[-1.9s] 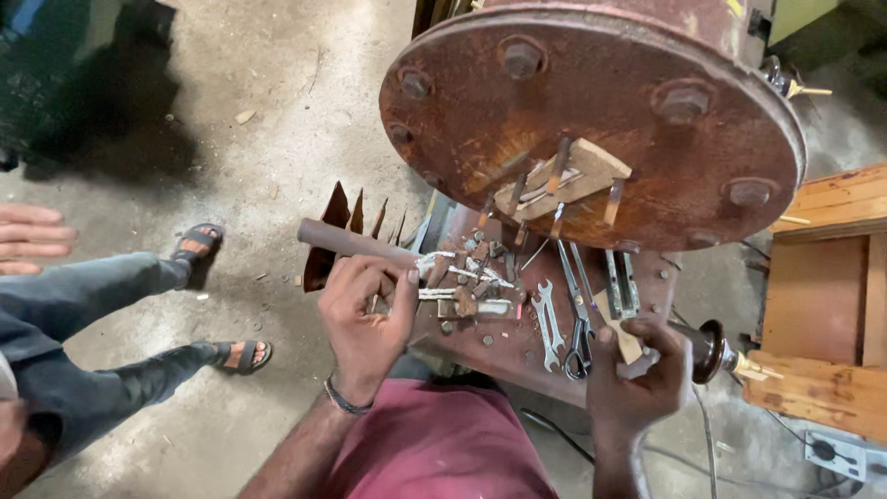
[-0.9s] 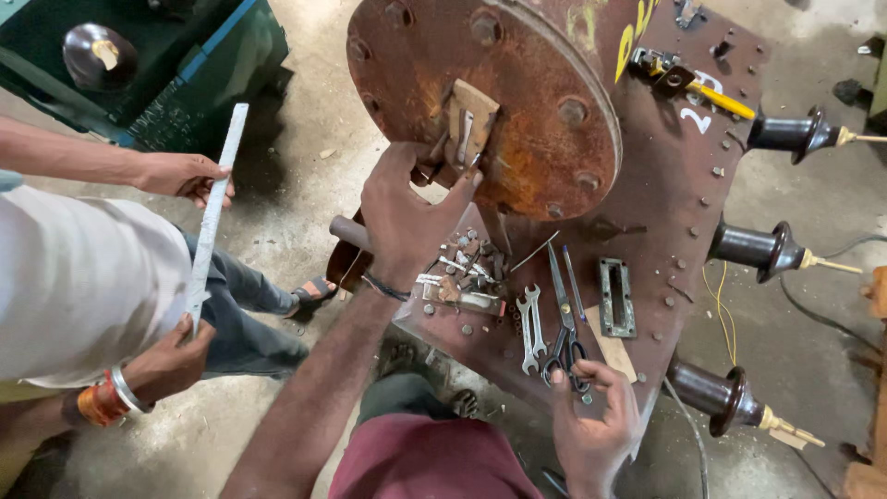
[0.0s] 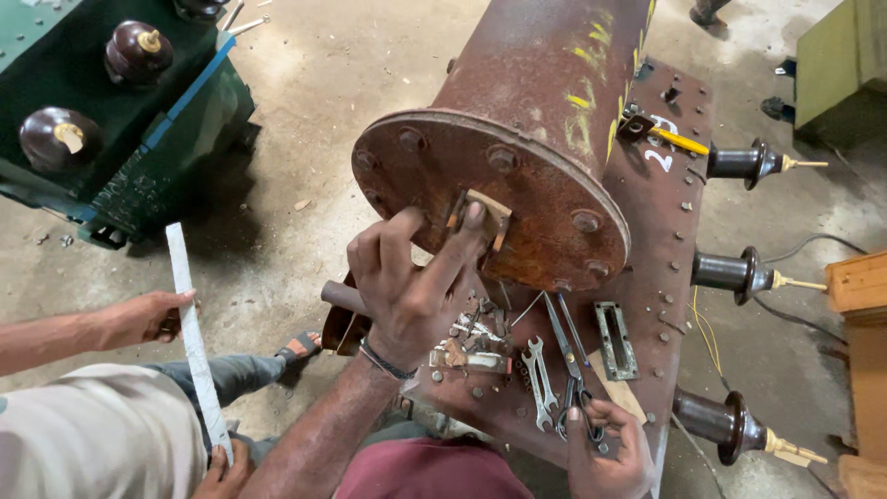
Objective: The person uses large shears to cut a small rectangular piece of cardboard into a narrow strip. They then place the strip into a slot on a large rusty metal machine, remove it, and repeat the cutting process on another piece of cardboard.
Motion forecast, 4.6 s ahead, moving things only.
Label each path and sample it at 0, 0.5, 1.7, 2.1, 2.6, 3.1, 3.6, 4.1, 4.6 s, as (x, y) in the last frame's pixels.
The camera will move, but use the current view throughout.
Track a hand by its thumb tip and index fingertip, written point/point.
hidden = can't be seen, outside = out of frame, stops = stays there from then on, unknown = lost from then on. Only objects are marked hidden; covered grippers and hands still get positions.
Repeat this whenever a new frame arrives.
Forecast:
rectangular cardboard strip: (617, 388) (617, 388) (609, 383) (556, 427) (532, 414) (530, 382) (532, 380) (622, 348) (632, 341)
slotted rectangular metal frame: (615, 341) (615, 341) (615, 341) (615, 341) (615, 341) (615, 341) (615, 341) (637, 333) (643, 338)
left hand: (470, 247)/(475, 209) (474, 274)/(486, 223) (523, 422)/(521, 398) (540, 400)/(536, 404) (509, 397)/(507, 381) (508, 368)/(503, 359) (510, 363)/(508, 345) (604, 331)/(592, 306) (606, 339)/(614, 307)
right hand: (575, 407)/(595, 402) (575, 407)/(596, 402) (629, 406)/(628, 394) (615, 399)/(638, 379) (610, 383)/(647, 365) (564, 392)/(594, 370) (575, 389)/(596, 368) (615, 375)/(637, 360) (613, 371)/(639, 351)

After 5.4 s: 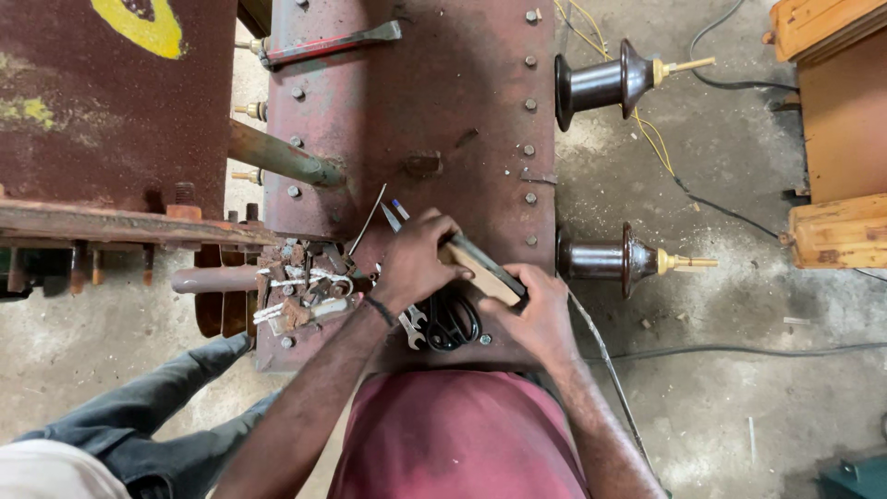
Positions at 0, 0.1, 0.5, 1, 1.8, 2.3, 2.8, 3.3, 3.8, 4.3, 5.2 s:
rectangular cardboard strip: (484, 276) (482, 272) (483, 260) stops
blue ballpoint pen: (401, 211) (401, 211) (401, 211) (401, 211) (401, 211) (401, 211) (401, 211) (416, 219) (390, 218) (389, 211) (536, 263)
left hand: (469, 277)/(454, 240) (465, 276)/(450, 243) (449, 259)/(459, 212) (452, 251)/(455, 216) (470, 274)/(468, 209) (468, 267)/(461, 207) (463, 241)/(456, 221) (418, 234)/(412, 216) (390, 305)/(381, 286) (428, 343)/(416, 321) (458, 298)/(437, 252)
right hand: (484, 305)/(501, 276) (497, 289)/(504, 266) (486, 302)/(511, 272) (492, 288)/(514, 248) (487, 299)/(520, 254) (490, 303)/(524, 256) (495, 302)/(523, 263) (489, 298)/(505, 273) (416, 256)/(401, 257) (392, 223)/(403, 217) (503, 298)/(531, 273)

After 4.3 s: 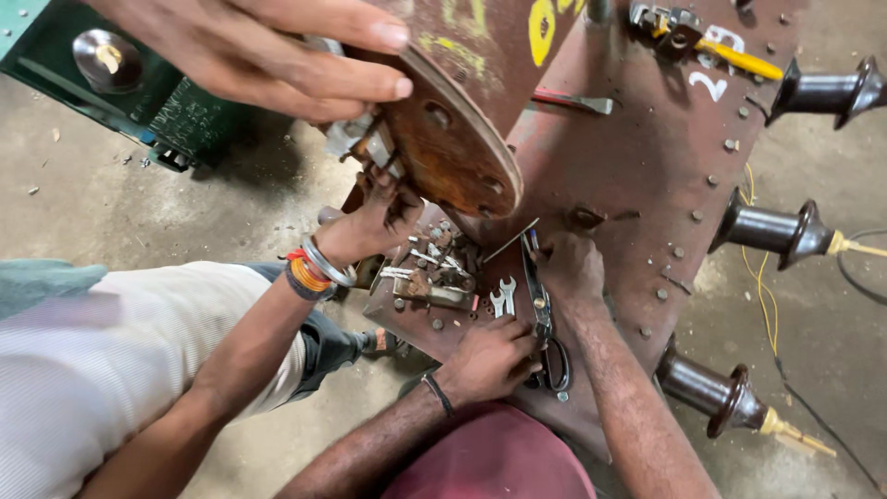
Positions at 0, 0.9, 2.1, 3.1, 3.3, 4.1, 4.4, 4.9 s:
blue ballpoint pen: (535, 243) (658, 349) (623, 338) (642, 346) (677, 353) (618, 324) (622, 337) (638, 366)
left hand: (536, 371)/(533, 346) (580, 345)/(582, 296) (579, 330)/(584, 275) (594, 344)/(595, 280) stops
right hand: (535, 253)/(545, 253) (615, 366)/(649, 355) (594, 360)/(631, 340) (604, 355)/(647, 343) (702, 349)/(662, 337) (615, 311)/(613, 298) (617, 326)/(610, 314) (634, 355)/(628, 347)

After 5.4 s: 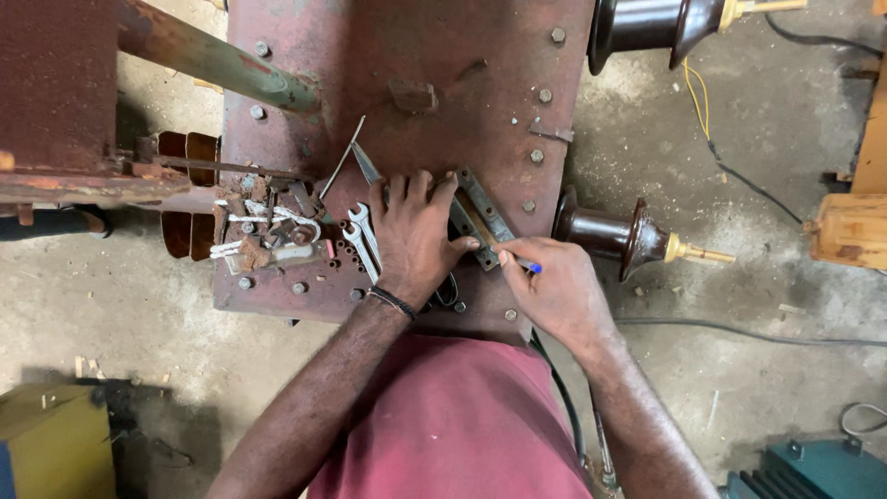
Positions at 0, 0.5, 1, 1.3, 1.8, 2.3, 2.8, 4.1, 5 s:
slotted rectangular metal frame: (478, 219) (473, 217) (460, 201) (459, 196) (461, 205) (475, 214) (477, 219) stops
blue ballpoint pen: (518, 261) (491, 205) (475, 209) (468, 209) (467, 208) (495, 242) (519, 269) (497, 275) (520, 244)
left hand: (475, 246)/(450, 174) (473, 249)/(450, 175) (473, 242)/(448, 175) (463, 228)/(450, 175) (474, 223)/(449, 177) (473, 246)/(451, 177) (475, 248)/(450, 177) (469, 249)/(446, 177) (461, 245)/(445, 180)
right hand: (506, 259)/(505, 248) (481, 202)/(479, 191) (464, 201)/(465, 193) (455, 204)/(468, 198) (459, 209)/(473, 202) (482, 233)/(487, 228) (504, 262)/(505, 251) (483, 259)/(485, 244) (500, 251)/(506, 244)

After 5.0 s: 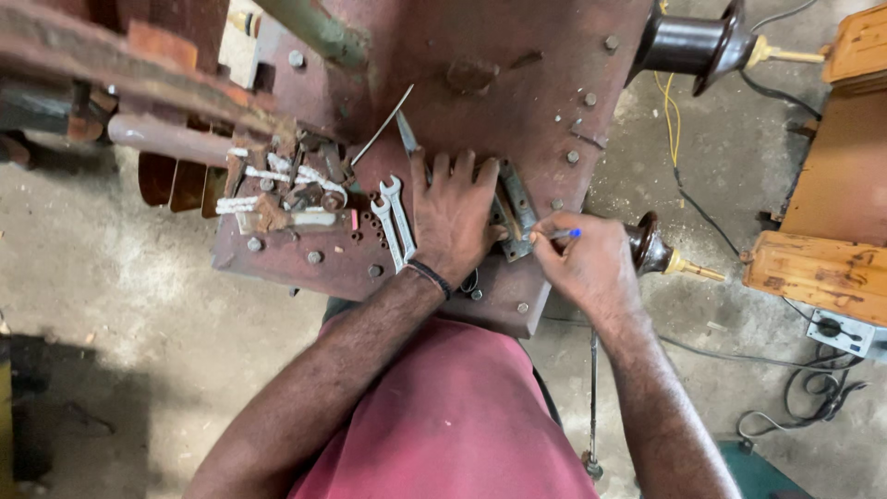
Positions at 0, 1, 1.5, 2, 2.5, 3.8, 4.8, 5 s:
rectangular cardboard strip: (507, 212) (505, 208) (507, 208) (508, 209) (510, 209) (508, 204) (501, 187) (499, 183)
slotted rectangular metal frame: (510, 211) (510, 204) (511, 203) (500, 201) (517, 209) (546, 134) (543, 142) (543, 142)
blue ballpoint pen: (557, 234) (555, 225) (542, 237) (519, 189) (642, 177) (580, 130) (463, 170) (453, 193)
left hand: (491, 229)/(489, 162) (499, 231)/(491, 156) (497, 228)/(491, 153) (501, 222)/(493, 156) (506, 234)/(493, 160) (426, 272)/(412, 248) (420, 276)/(404, 249) (414, 273)/(399, 244)
right hand: (538, 239)/(541, 232) (533, 236)/(534, 230) (524, 237)/(532, 231) (507, 184)/(511, 174) (618, 176)/(607, 182) (528, 170)/(573, 142) (468, 189)/(479, 163) (481, 201)/(503, 178)

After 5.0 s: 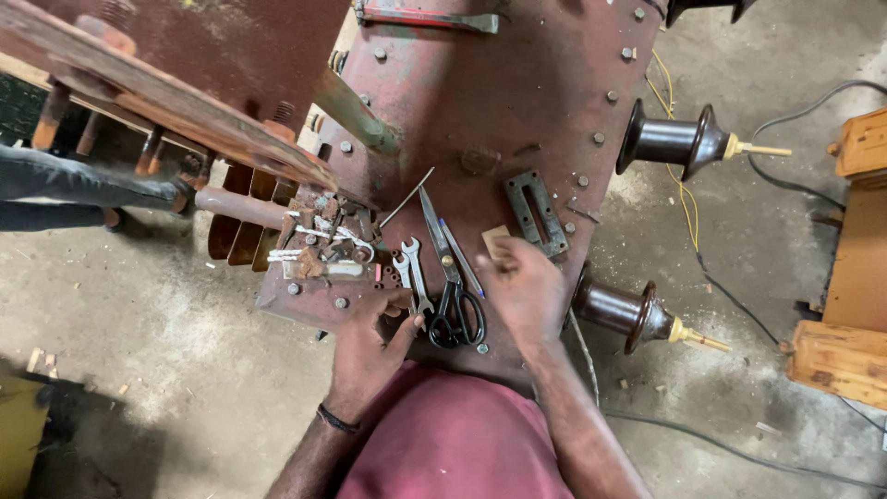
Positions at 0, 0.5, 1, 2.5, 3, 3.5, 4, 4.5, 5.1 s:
rectangular cardboard strip: (499, 249) (502, 266) (472, 300) (403, 319) (418, 314) (449, 311) (462, 337) (399, 354) (460, 352)
slotted rectangular metal frame: (535, 213) (535, 213) (535, 213) (535, 213) (514, 258) (489, 310) (477, 341) (442, 376) (480, 341)
left hand: (417, 319)/(407, 293) (414, 318)/(405, 292) (418, 328)/(415, 297) (380, 320)/(390, 308) (397, 319)/(389, 318) (446, 324)/(441, 294) (452, 384)/(461, 322) (436, 383)/(462, 336) (451, 345)/(434, 329)
right hand: (480, 262)/(500, 243) (496, 292)/(520, 267) (475, 341)/(484, 298) (517, 289)/(558, 255) (530, 289)/(514, 262) (499, 353)/(494, 313) (459, 401)/(488, 331) (447, 429)/(487, 367) (503, 376)/(476, 355)

